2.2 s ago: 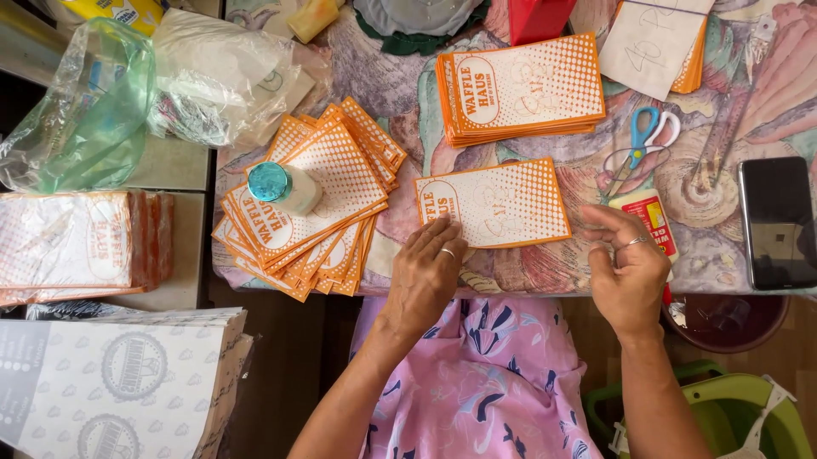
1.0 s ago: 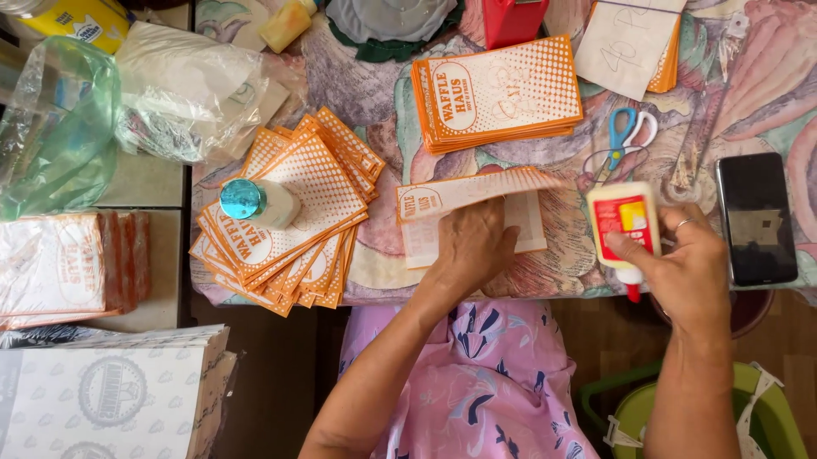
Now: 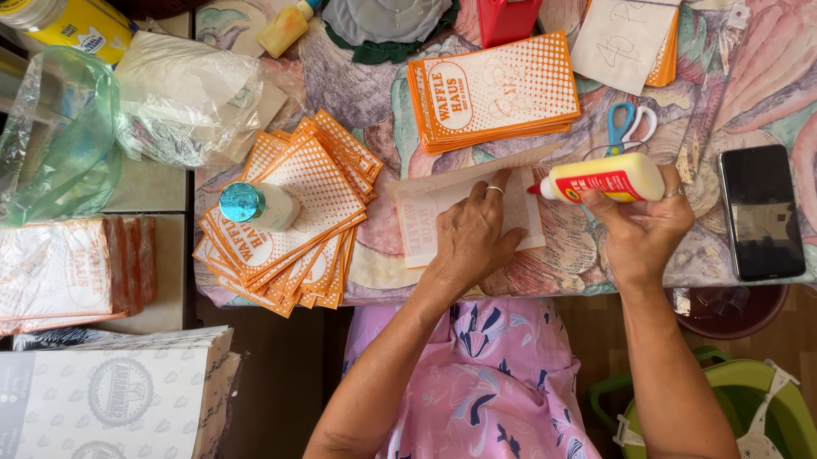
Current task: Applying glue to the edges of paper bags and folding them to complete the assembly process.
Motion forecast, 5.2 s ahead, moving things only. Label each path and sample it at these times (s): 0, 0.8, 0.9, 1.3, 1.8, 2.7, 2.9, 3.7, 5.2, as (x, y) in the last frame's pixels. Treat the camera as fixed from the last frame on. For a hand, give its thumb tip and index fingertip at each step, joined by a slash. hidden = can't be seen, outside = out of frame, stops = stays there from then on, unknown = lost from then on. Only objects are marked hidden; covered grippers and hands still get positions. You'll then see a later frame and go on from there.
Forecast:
white glue bottle with red nozzle: (603, 181) (563, 244) (537, 248) (472, 253) (634, 227) (621, 226) stops
small jar with teal foil lid: (258, 205) (258, 205) (258, 205) (258, 205) (258, 205) (258, 205) (258, 205) (258, 205) (223, 211)
orange and white Waffle Haus paper bag: (467, 212) (469, 213) (468, 213) (472, 210) (475, 215) (470, 216) (470, 217) (471, 215) (397, 200)
left hand: (520, 231)/(504, 173) (501, 204)/(483, 213) (505, 199)/(496, 215) (503, 194)/(504, 199) (507, 303)/(506, 298) (427, 270)/(440, 257) (426, 271)/(443, 257) (480, 234)/(463, 248) (251, 195)/(141, 201)
right hand: (587, 188)/(624, 174) (556, 254)/(586, 246) (529, 262)/(559, 244) (465, 267)/(489, 245) (634, 216)/(642, 201) (543, 251)/(530, 246) (541, 249)/(530, 245) (544, 248)/(527, 171) (423, 228)/(386, 220)

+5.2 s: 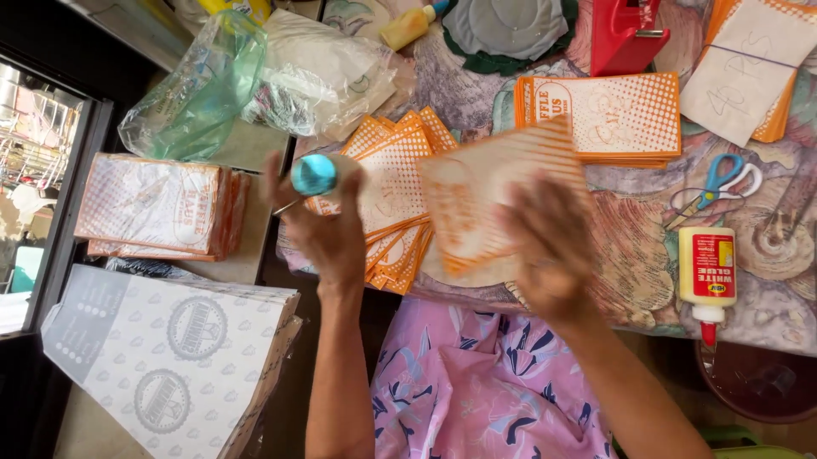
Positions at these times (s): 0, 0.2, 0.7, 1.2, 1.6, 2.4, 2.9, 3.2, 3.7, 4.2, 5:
small jar with teal foil lid: (324, 181) (265, 185) (358, 180) stops
orange and white Waffle Haus paper bag: (504, 198) (386, 180) stops
orange and white Waffle Haus paper bag: (604, 116) (604, 116) (603, 120) (559, 231) (567, 232) (566, 238) (558, 231) (559, 222) (556, 224) (563, 226) (563, 227)
left hand: (356, 170)/(270, 155) (302, 167)/(189, 181) (387, 175)/(308, 164) (539, 269)/(544, 255) (520, 254)/(521, 272) (623, 285)/(617, 252) (550, 277)/(563, 274) (546, 250)/(579, 227) (568, 264)/(566, 243) (588, 262)/(567, 247) (591, 270)/(571, 239)
right hand: (524, 229)/(490, 214) (402, 220)/(366, 201) (602, 162)/(586, 136) (546, 272)/(541, 257) (690, 285)/(673, 263) (696, 264)/(722, 234) (702, 277)/(697, 260) (578, 304)/(589, 265) (567, 311)/(583, 269) (567, 311)/(585, 271) (602, 313)/(620, 273)

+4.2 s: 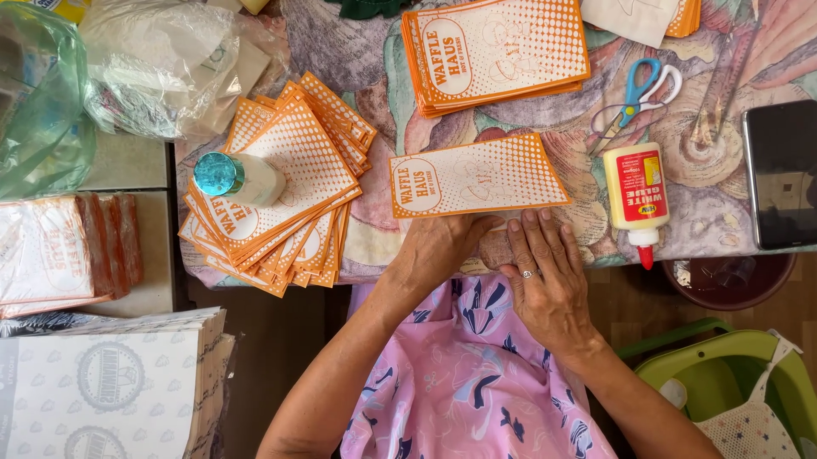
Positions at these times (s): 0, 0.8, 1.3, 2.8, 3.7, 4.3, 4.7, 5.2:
left hand: (508, 213)/(485, 200) (513, 220)/(490, 190) (515, 222)/(492, 188) (452, 222)/(446, 210) (450, 246)/(483, 238) (432, 215)/(469, 214) (417, 209)/(456, 204) (471, 223)/(486, 181)
right hand: (500, 266)/(509, 222) (535, 261)/(546, 215) (530, 266)/(518, 232) (470, 278)/(475, 230) (531, 276)/(558, 220) (461, 277)/(472, 235) (421, 288)/(409, 237) (491, 280)/(468, 261)

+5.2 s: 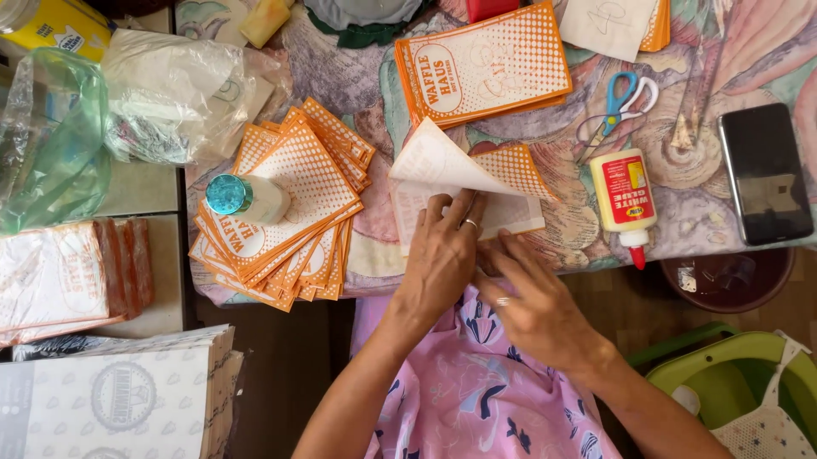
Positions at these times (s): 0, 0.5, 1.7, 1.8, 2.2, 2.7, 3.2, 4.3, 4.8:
white glue bottle with red nozzle: (624, 196) (623, 198) (607, 166) (612, 181) (627, 202) (544, 229) (511, 224) (629, 188) (629, 188)
orange and white Waffle Haus paper bag: (470, 189) (465, 187) (465, 180) (464, 181) (463, 179) (464, 178) (464, 170) (467, 182) (466, 198)
left hand: (469, 231)/(481, 191) (488, 203)/(485, 185) (510, 212)/(490, 152) (511, 212)/(490, 152) (503, 208)/(492, 150) (480, 175)/(484, 185) (473, 170)/(489, 168) (491, 233)/(487, 215) (460, 275)/(449, 281)
right hand: (490, 285)/(467, 268) (617, 212)/(631, 189) (592, 178)/(626, 141) (597, 196)/(628, 169) (611, 216)/(644, 190) (532, 247)/(561, 222) (509, 235)/(530, 212) (626, 117)/(520, 135) (565, 163)/(497, 188)

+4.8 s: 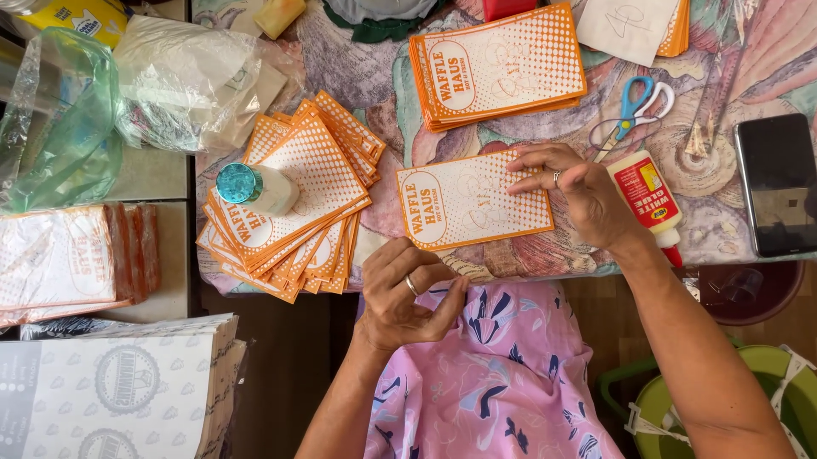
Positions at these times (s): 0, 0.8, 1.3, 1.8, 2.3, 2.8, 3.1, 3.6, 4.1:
small jar with teal foil lid: (257, 187) (257, 187) (257, 187) (257, 187) (257, 187) (257, 187) (257, 187) (257, 187) (108, 227)
orange and white Waffle Haus paper bag: (476, 199) (474, 198) (475, 197) (474, 199) (476, 200) (472, 202) (480, 201) (465, 240) (290, 181)
left hand: (468, 276)/(456, 282) (431, 252)/(436, 246) (433, 255)/(437, 248) (430, 252)/(432, 249) (429, 254)/(431, 249) (525, 183)/(519, 161) (423, 209)/(423, 166) (321, 203)/(306, 193) (145, 194)/outside
right hand: (579, 167)/(508, 190) (545, 238)/(539, 228) (548, 227)/(541, 222) (542, 229)/(540, 222) (549, 229)/(533, 166) (550, 231)/(529, 155) (547, 233)/(532, 154) (457, 281)/(441, 232) (321, 205)/(261, 178)

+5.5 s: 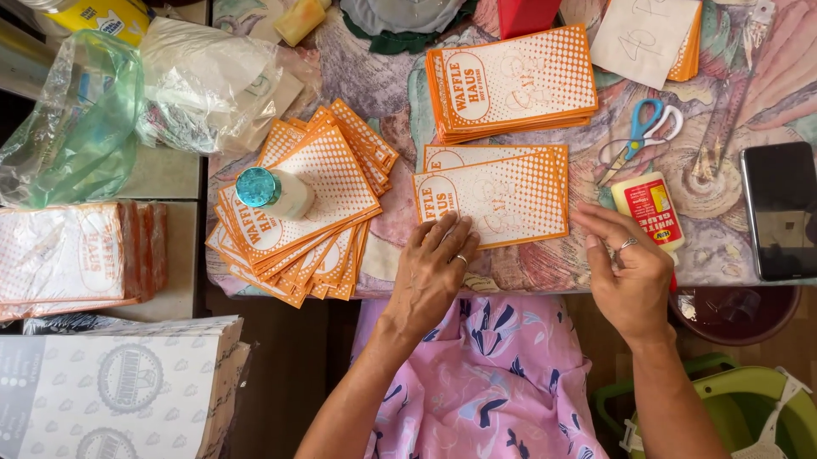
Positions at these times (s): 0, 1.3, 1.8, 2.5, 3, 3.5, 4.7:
orange and white Waffle Haus paper bag: (493, 200) (514, 193) (512, 198) (488, 215) (490, 208) (499, 205) (517, 184)
small yellow bottle with blue cap: (301, 19) (301, 19) (301, 19) (301, 19) (301, 19) (301, 19) (116, 274)
left hand: (474, 250)/(476, 234) (485, 239)/(484, 242) (480, 239)/(477, 241) (462, 238)/(462, 235) (463, 221)/(464, 222) (494, 251)/(500, 243) (118, 293)/(94, 274)
right hand: (594, 234)/(577, 214) (534, 242)/(537, 224) (535, 243)/(534, 245) (517, 255)/(511, 238) (512, 253)/(510, 231) (532, 234)/(535, 235) (549, 215)/(548, 202)

